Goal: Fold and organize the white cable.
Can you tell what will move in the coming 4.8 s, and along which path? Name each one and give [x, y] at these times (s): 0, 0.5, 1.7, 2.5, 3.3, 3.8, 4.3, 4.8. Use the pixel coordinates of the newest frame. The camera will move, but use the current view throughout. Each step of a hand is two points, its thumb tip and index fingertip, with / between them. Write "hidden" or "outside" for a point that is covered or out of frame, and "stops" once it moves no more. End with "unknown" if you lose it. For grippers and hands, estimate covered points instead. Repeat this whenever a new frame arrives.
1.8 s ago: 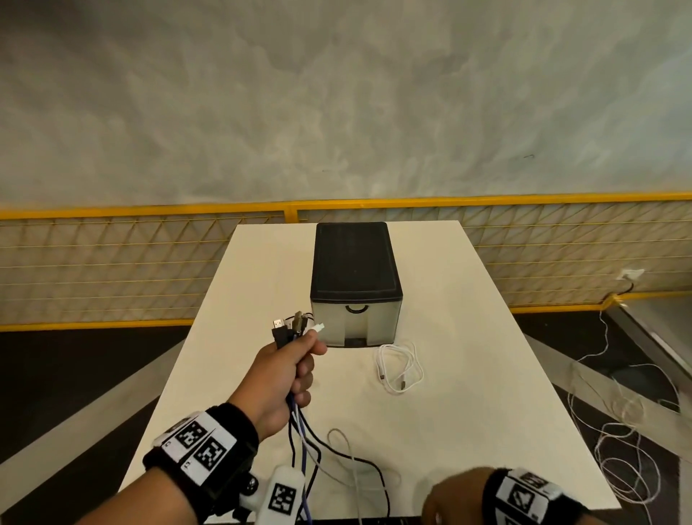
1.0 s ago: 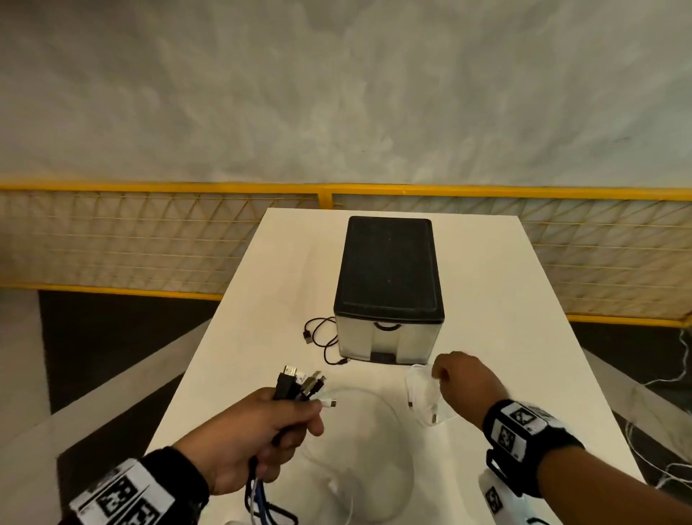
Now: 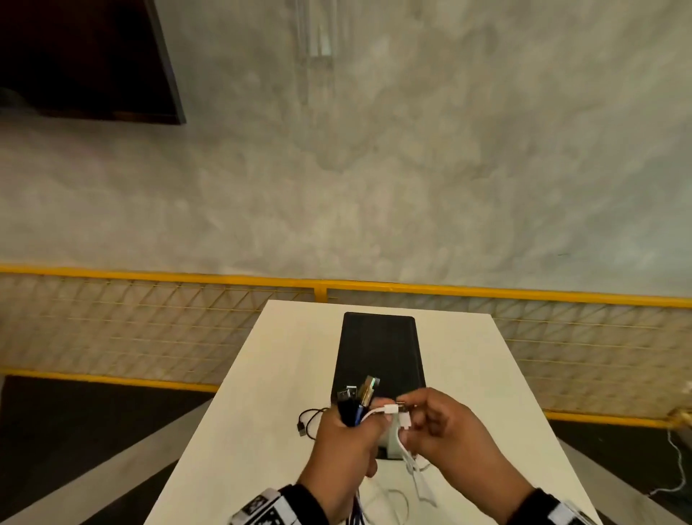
bundle of mixed cables: [355, 417] [354, 421] [347, 458] [293, 478] outside [365, 486] outside [307, 494]
white cable: [409, 455] [394, 464] [395, 477] [434, 494] [420, 510] [443, 510] [446, 517] outside
left hand: [385, 415]/[389, 416] [383, 401]/[391, 402] [357, 407]/[372, 440] [320, 469]/[302, 494] outside [398, 512]/[395, 489] outside [345, 495]/[331, 490]
right hand: [401, 442]/[394, 415] [396, 452]/[392, 437] [371, 494]/[366, 483] [455, 420]/[456, 431] [432, 445]/[435, 457] [388, 492]/[374, 492] [443, 452]/[446, 462] [393, 516]/outside

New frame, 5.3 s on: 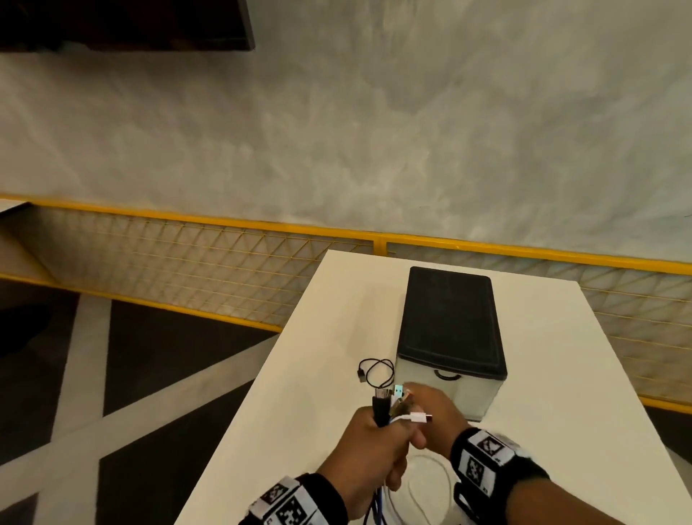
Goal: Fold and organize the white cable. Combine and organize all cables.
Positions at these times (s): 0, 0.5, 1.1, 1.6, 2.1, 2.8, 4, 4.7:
bundle of mixed cables: [386, 428] [328, 425] [352, 409] [427, 442] [416, 425] [401, 399] [425, 411] [456, 423]
white cable: hidden hidden hidden hidden hidden [445, 495] outside hidden
thin black cable: [376, 372] [374, 364] [391, 427] [453, 508] [454, 513] [457, 519] [459, 508] hidden
left hand: [421, 416]/[422, 445] [350, 409]/[354, 436] [380, 397]/[388, 392] [461, 435]/[474, 451] [442, 384]/[458, 411] [425, 342]/[441, 365] [453, 336]/[472, 372] [548, 444]/[549, 456]
right hand: [396, 411]/[396, 419] [360, 392]/[356, 384] [411, 407]/[392, 414] [475, 406]/[475, 395] [417, 482]/[433, 453] outside outside/[481, 477] [442, 458]/[421, 421]

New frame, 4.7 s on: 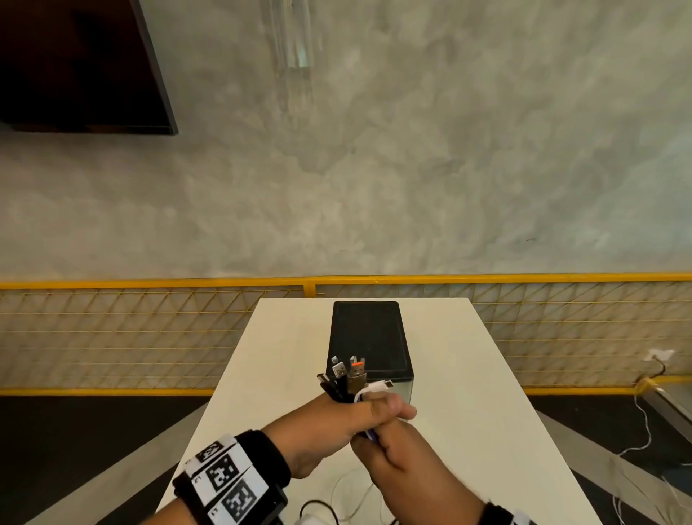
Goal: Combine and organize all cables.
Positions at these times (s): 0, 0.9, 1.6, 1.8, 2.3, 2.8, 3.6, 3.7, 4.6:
bundle of mixed cables: [355, 398] [320, 387] [362, 463] [365, 455] [361, 445] [361, 437] [353, 404] stops
left hand: [405, 392]/[415, 406] [315, 308]/[321, 347] [398, 440]/[395, 467] [399, 456]/[397, 479] [375, 453]/[375, 479] [385, 444]/[384, 449] [364, 390]/[369, 411] [371, 399]/[371, 418] [379, 355]/[375, 387]
right hand: [350, 430]/[333, 406] [364, 458]/[369, 467] [374, 464]/[378, 448] [375, 453]/[389, 435] [370, 459]/[383, 434] [376, 423]/[367, 422] [396, 419]/[380, 410] [407, 399]/[390, 395] [370, 410]/[368, 358]

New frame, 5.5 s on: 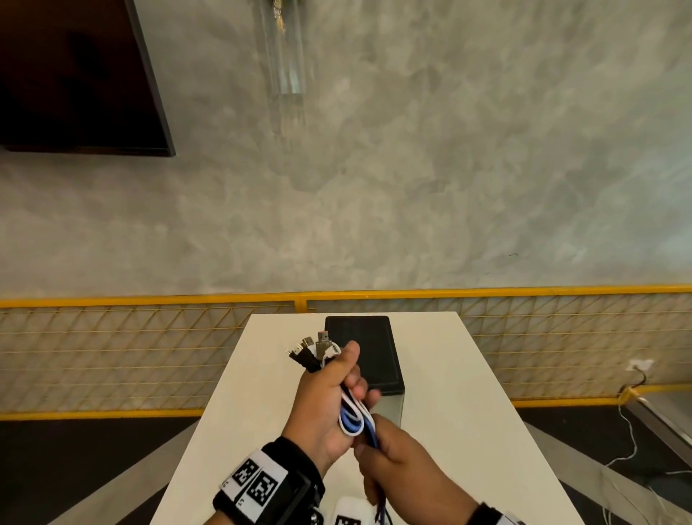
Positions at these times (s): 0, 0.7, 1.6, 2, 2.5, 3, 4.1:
bundle of mixed cables: [346, 398] [333, 396] [363, 479] [364, 479] [356, 451] [362, 413] [364, 404]
left hand: [361, 349]/[351, 368] [351, 340]/[344, 361] [413, 470]/[412, 462] [392, 501]/[397, 487] [397, 446]/[383, 457] [381, 377]/[394, 378] [380, 383]/[378, 379]
right hand: [356, 446]/[343, 440] [362, 507]/[357, 514] [392, 473]/[385, 475] [387, 478]/[393, 452] [408, 449]/[410, 453] [419, 418]/[402, 401] [387, 418]/[398, 416]

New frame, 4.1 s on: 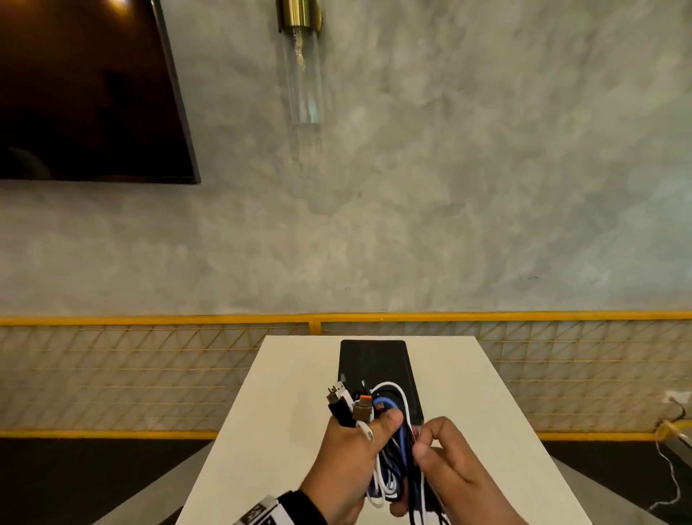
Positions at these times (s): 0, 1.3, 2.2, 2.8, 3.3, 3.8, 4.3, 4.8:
bundle of mixed cables: [384, 438] [383, 461] [384, 459] [394, 467] [362, 452] [357, 488] [389, 484] [390, 496]
left hand: [400, 415]/[398, 411] [424, 476]/[415, 445] [419, 434]/[419, 419] [437, 474]/[439, 473] [385, 423]/[389, 439] [396, 488]/[380, 489] [421, 492]/[415, 486] outside/[433, 504]
right hand: [409, 455]/[420, 453] [389, 478]/[375, 484] outside/[354, 456] [395, 511]/[363, 501] outside/[388, 514] [412, 522]/[413, 520] [422, 492]/[418, 494] [408, 500]/[417, 488]

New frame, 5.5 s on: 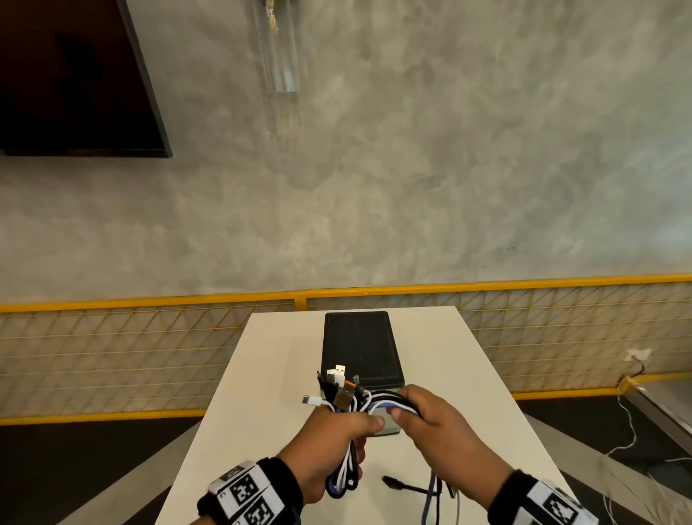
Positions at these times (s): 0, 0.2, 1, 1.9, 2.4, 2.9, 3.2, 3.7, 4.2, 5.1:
bundle of mixed cables: [349, 422] [354, 424] [356, 429] [332, 397] [339, 408] [325, 429] [341, 462] [348, 465] [340, 458] [339, 425]
left hand: [378, 426]/[369, 436] [385, 424]/[375, 443] [387, 409]/[392, 414] [356, 382]/[339, 399] [363, 392]/[378, 389] [361, 416]/[340, 428] [369, 460]/[363, 465] [378, 479]/[381, 460] [366, 466]/[369, 461] [365, 424]/[379, 408]
right hand: [392, 407]/[386, 415] [394, 396]/[386, 403] [357, 428]/[349, 387] [351, 458]/[362, 443] [345, 458]/[334, 432] [370, 508]/[389, 504] [379, 462]/[377, 445] [372, 454]/[363, 413] [367, 434]/[365, 418] [348, 435]/[339, 387]

